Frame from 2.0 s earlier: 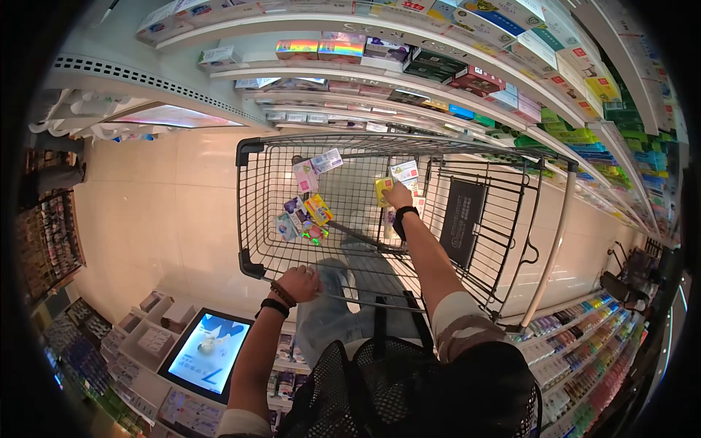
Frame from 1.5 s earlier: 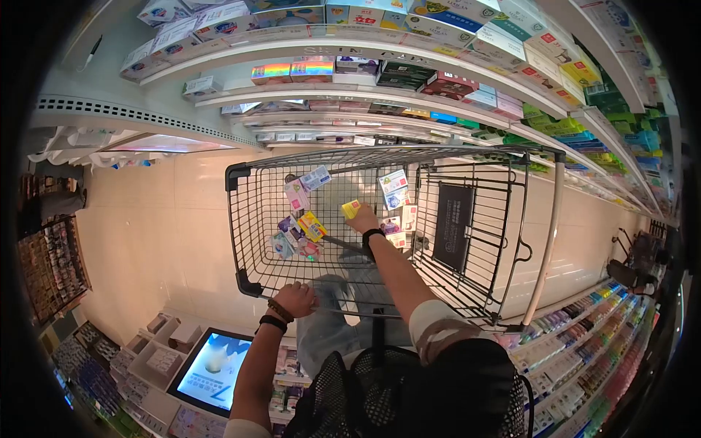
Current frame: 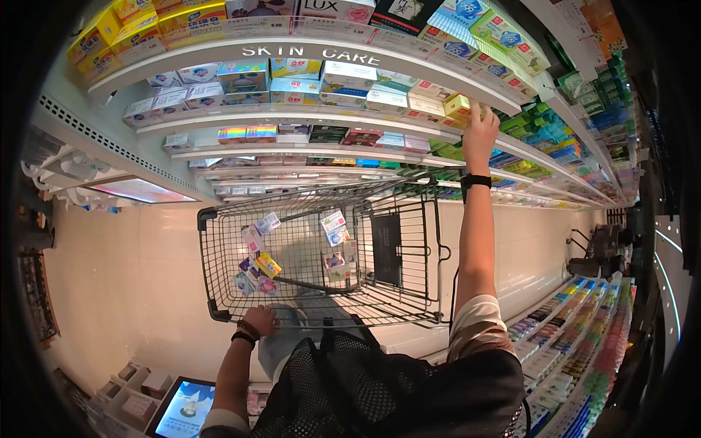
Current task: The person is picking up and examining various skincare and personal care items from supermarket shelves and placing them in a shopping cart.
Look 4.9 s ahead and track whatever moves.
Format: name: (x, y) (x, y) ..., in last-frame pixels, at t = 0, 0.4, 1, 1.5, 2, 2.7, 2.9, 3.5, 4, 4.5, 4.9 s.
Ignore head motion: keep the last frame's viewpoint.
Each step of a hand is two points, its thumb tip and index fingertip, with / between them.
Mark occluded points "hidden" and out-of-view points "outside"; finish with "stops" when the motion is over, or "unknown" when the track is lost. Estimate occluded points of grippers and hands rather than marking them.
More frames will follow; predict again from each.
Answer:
wire shopping cart: (323, 254) (324, 237) (318, 228) (325, 223) (331, 234) (329, 232) (329, 231) (330, 225) (333, 219) (336, 224) (338, 225)
yellow soap box with red logo: (458, 107) (479, 94) stops
pale blue soap box with red logo: (332, 221) (332, 221) (326, 202) (306, 221) (353, 161) (406, 67) stops
right hand: (481, 113)/(482, 91) (334, 204)/(343, 199) (319, 212)/(322, 191) (300, 226)/(315, 218) (372, 165)/(384, 136) (410, 81)/(420, 53) (415, 76)/(424, 54) (339, 186)/(341, 180) (335, 234)/(352, 212) (343, 248)/(353, 229) (373, 141)/(375, 125)

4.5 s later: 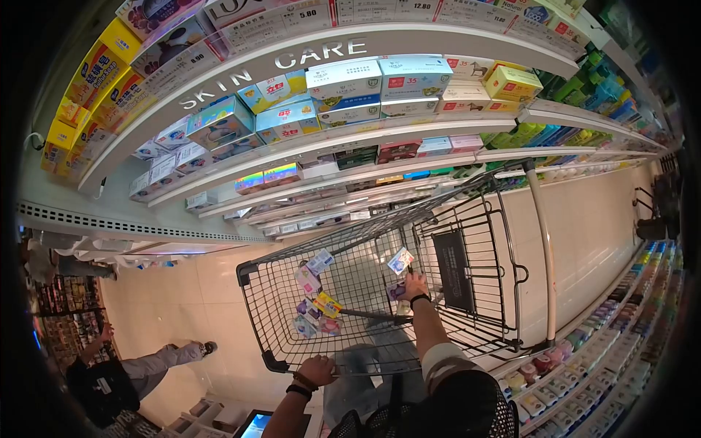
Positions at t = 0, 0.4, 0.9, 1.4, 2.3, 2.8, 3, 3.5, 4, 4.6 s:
wire shopping cart: (383, 285) (384, 285) (378, 296) (375, 301) (380, 314) (384, 300) (380, 288) (381, 278) (378, 303) (378, 303)
pale blue soap box with red logo: (415, 76) (415, 76) (414, 101) (438, 152) (431, 160) (437, 144) stops
blue and cream Natural Series 999 soap box: (401, 261) (401, 261) (401, 261) (401, 261) (401, 261) (401, 261) (397, 258) (381, 253) (326, 363) outside
left hand: (338, 365)/(328, 362) (337, 370)/(328, 364) (334, 373)/(325, 368) (332, 375)/(324, 368) (333, 376)/(325, 372) (333, 378)/(329, 366) (333, 370)/(330, 359) (331, 368)/(328, 357) (300, 391)/(290, 353) outside
right hand: (402, 296)/(409, 273) (389, 205)/(387, 184) (437, 115)/(423, 82) (452, 158)/(446, 144) (442, 186)/(439, 166) (412, 271)/(408, 263) (396, 256)/(414, 255) (365, 263)/(382, 253) (319, 391)/(310, 367) outside

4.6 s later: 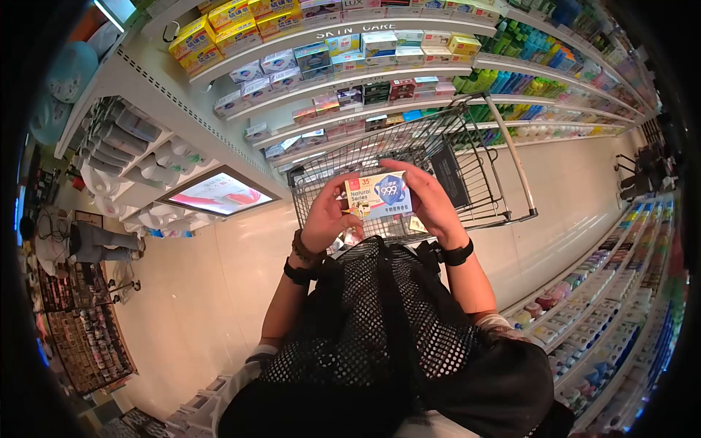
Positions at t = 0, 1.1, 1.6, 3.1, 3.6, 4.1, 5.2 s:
wire shopping cart: (403, 175) (403, 175) (410, 159) (412, 166) (416, 166) (416, 163) (427, 166)
blue and cream Natural Series 999 soap box: (378, 195) (407, 163) (467, 39) hidden hidden hidden hidden
left hand: (362, 216)/(357, 170) (376, 161)/(378, 159) (334, 225)/(326, 218) (335, 221)/(331, 215) (337, 222)/(332, 220) (338, 227)/(335, 229) (350, 227)/(347, 228)
right hand: (410, 165)/(386, 160) (421, 142)/(418, 142) (480, 39)/(471, 35) (451, 104)/(449, 103) (444, 193)/(448, 192) (446, 206)/(450, 213) (457, 204)/(459, 208)

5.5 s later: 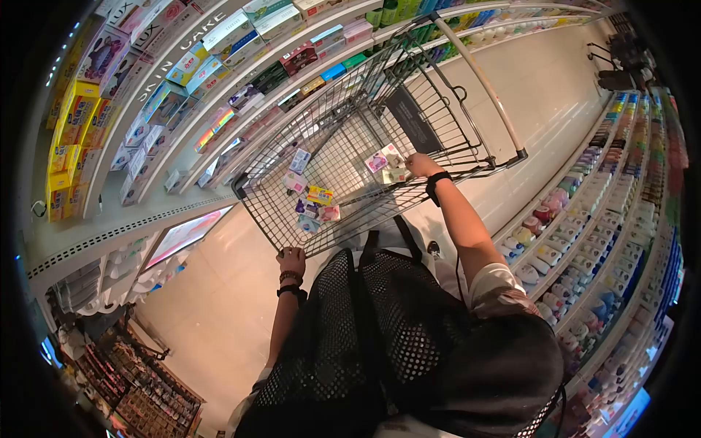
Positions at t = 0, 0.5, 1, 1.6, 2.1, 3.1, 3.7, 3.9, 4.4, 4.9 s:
wire shopping cart: (361, 148) (374, 136) (361, 135) (337, 162) (337, 162) (334, 158) (338, 153) stops
white soap box with brown horse picture: (392, 154) (392, 154) (384, 157) (340, 185) (332, 211) (350, 59) outside (318, 7) outside outside
pale green soap box with animal picture: (394, 174) (394, 174) (394, 174) (394, 174) (394, 174) (394, 174) (394, 174) (394, 174) (394, 174) (380, 176)
left hand: (301, 252)/(299, 251) (302, 238)/(302, 236) (296, 239)/(296, 236) (295, 232)/(284, 219) (338, 293)/(308, 255) (302, 275)/(289, 264) (309, 274)/(289, 260) (309, 273)/(289, 259) (310, 262)/(288, 243) (314, 248)/(285, 235)
right hand: (402, 158)/(406, 160) (392, 152)/(402, 146) (377, 149)/(392, 143) (354, 196)/(338, 163) (357, 274)/(344, 240) (367, 44)/(363, 23) outside outside (377, 176)/(379, 172) (364, 179)/(361, 159)

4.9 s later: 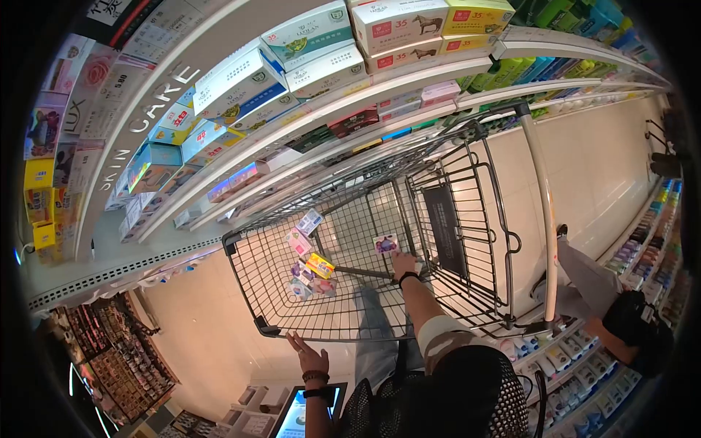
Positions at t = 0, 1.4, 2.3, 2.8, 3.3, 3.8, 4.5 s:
wire shopping cart: (378, 241) (378, 241) (379, 258) (387, 290) (397, 355) (404, 385) (399, 388)
pale green soap box with animal picture: (414, 266) outside hidden hidden hidden hidden hidden
left hand: (322, 347)/(294, 330) outside (359, 355)/(346, 344) (351, 367)/(339, 360) (371, 388)/(366, 380) (366, 410)/(345, 402) (398, 406)/(386, 406)
right hand: (396, 271)/(399, 248) outside unknown

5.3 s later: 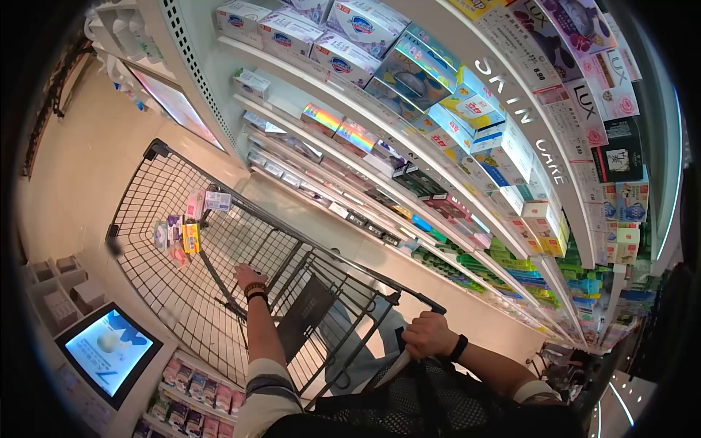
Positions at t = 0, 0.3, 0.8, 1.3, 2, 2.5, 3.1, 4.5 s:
wire shopping cart: (252, 274) (235, 312) outside outside (98, 309) (95, 320) (127, 225) hidden
purple floral soap box: (251, 263) (223, 267) (261, 282) (348, 241) (529, 17) (502, 4) stops
white and lavender Safeguard soap box: (218, 201) (218, 201) (218, 201) (218, 201) (218, 201) (218, 201) (218, 201) (291, 210)
left hand: (263, 275)/(239, 263) (240, 270)/(207, 265) (371, 412)/(336, 385) outside (231, 333)/(217, 288) (239, 354)/(223, 301) (149, 201)/(149, 195) unknown
right hand: (407, 338)/(414, 335) (391, 338)/(397, 334) (454, 386)/(422, 385) (540, 432)/(505, 415) unknown

